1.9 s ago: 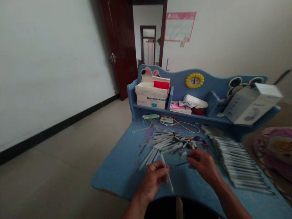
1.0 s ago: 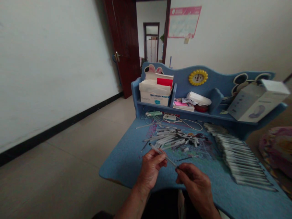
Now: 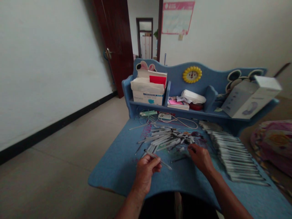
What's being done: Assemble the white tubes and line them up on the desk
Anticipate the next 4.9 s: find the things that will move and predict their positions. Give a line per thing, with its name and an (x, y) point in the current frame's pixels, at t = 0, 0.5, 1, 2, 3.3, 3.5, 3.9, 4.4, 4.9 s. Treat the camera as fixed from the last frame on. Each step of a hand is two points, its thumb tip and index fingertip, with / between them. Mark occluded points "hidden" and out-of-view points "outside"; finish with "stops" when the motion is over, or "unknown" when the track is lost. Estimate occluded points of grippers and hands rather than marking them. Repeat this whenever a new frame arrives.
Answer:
white pen tube: (158, 160) (158, 159) (154, 156) (160, 161) (162, 163) (160, 161) (164, 168) (181, 169) (225, 137)
small translucent pen tip: hidden hidden (174, 165) (173, 173) (173, 174) (171, 173) (167, 189) hidden hidden
left hand: (161, 158)/(159, 159) (160, 158)/(158, 158) (154, 155)/(152, 154) (163, 160)/(161, 160) (166, 164)/(165, 166) (164, 160)/(163, 163) (170, 163)/(165, 172) (188, 192)/(182, 196) (171, 163)/(168, 170)
right hand: (189, 149)/(186, 149) (186, 150)/(182, 149) (177, 168)/(174, 173) (175, 176)/(172, 182) (172, 177)/(171, 182) (170, 176)/(168, 181) (170, 181)/(168, 182) (179, 188)/(177, 184) (236, 139)/(232, 139)

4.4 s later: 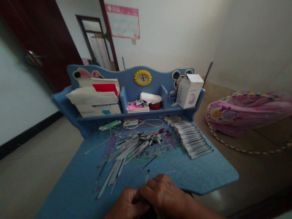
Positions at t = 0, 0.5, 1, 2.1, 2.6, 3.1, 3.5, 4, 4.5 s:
white pen tube: (147, 180) (183, 129) (182, 126) hidden hidden hidden hidden hidden hidden
thin ink refill: hidden hidden hidden hidden hidden hidden (158, 161) (164, 162) (166, 153)
left hand: (153, 203)/(150, 210) (135, 179)/(134, 189) (134, 179)/(134, 186) (134, 182)/(134, 189) (134, 183)/(134, 189) (134, 183)/(134, 189) (134, 182)/(136, 184) (137, 159)/(139, 158) (134, 173)/(136, 173)
right hand: (148, 202)/(145, 199) (189, 128)/(188, 129) (191, 127)/(189, 127) (156, 157)/(157, 160) (145, 149)/(149, 151) (149, 149)/(150, 154) (156, 161)/(160, 165) (163, 163)/(164, 166) (163, 155)/(164, 158)

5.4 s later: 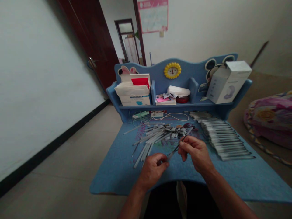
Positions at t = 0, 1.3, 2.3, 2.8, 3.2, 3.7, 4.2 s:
small black pen clip: hidden hidden hidden (169, 152) (165, 159) (164, 162) (166, 154)
left hand: (167, 164)/(169, 165) (161, 161)/(161, 159) (163, 162)/(162, 160) (163, 162)/(163, 159) (161, 160)/(161, 158) (161, 162)/(160, 158) (161, 163)/(160, 160)
right hand: (179, 143)/(181, 148) (181, 150)/(178, 150) (181, 139)/(181, 140) (172, 151)/(173, 151) (169, 159)/(168, 163) (164, 163)/(162, 165) (167, 151)/(167, 150)

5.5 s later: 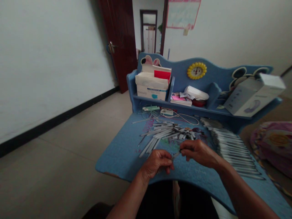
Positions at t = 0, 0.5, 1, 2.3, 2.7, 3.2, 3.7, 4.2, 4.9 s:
white pen tube: (169, 161) (172, 163) (172, 163) (170, 159) (171, 159) (170, 158) (169, 163) (169, 162) (164, 155)
left hand: (172, 163)/(171, 161) (172, 166)/(172, 163) (173, 167)/(173, 164) (174, 162)/(172, 160) (174, 163)/(172, 160) (173, 163)/(171, 160) (171, 166)/(170, 162) (173, 167)/(171, 163) (165, 148)/(164, 149)
right hand: (182, 153)/(183, 156) (183, 156)/(185, 159) (182, 155)/(186, 161) (180, 150)/(182, 154) (179, 150)/(180, 155) (177, 148)/(181, 158) (178, 151)/(180, 157) (176, 147)/(180, 156) (184, 143)/(182, 143)

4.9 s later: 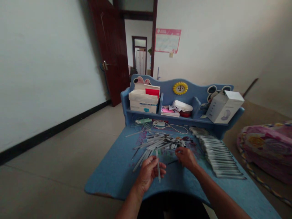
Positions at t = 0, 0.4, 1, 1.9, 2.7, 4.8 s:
white pen tube: (158, 165) (160, 166) (153, 159) (156, 158) (156, 158) (214, 143)
left hand: (159, 158)/(159, 160) (162, 163)/(161, 159) (154, 156)/(153, 154) (160, 157)/(159, 157) (162, 159)/(161, 162) (169, 162)/(165, 171)
right hand: (177, 152)/(175, 153) (170, 149)/(168, 150) (167, 169)/(167, 173) (165, 171)/(164, 178) (166, 169)/(165, 173) (222, 140)/(223, 144)

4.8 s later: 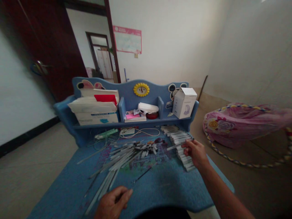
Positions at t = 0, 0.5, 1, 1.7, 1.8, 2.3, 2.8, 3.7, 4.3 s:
short translucent pen cap: hidden hidden hidden hidden hidden hidden hidden (126, 190) (126, 197)
left hand: (132, 190)/(129, 204) (127, 191)/(123, 206) (126, 191)/(124, 204) (126, 193)/(125, 205) (126, 193)/(125, 205) (126, 197)/(126, 208) (125, 198)/(125, 210) (120, 197)/(124, 190) (123, 200)/(125, 196)
right hand: (185, 140)/(187, 143) (189, 133)/(188, 134) (189, 132)/(188, 133) (166, 151)/(167, 152) (156, 166)/(155, 166) (147, 163)/(146, 163) (144, 163)/(141, 164) (129, 184)/(130, 184) (128, 191)/(129, 193)

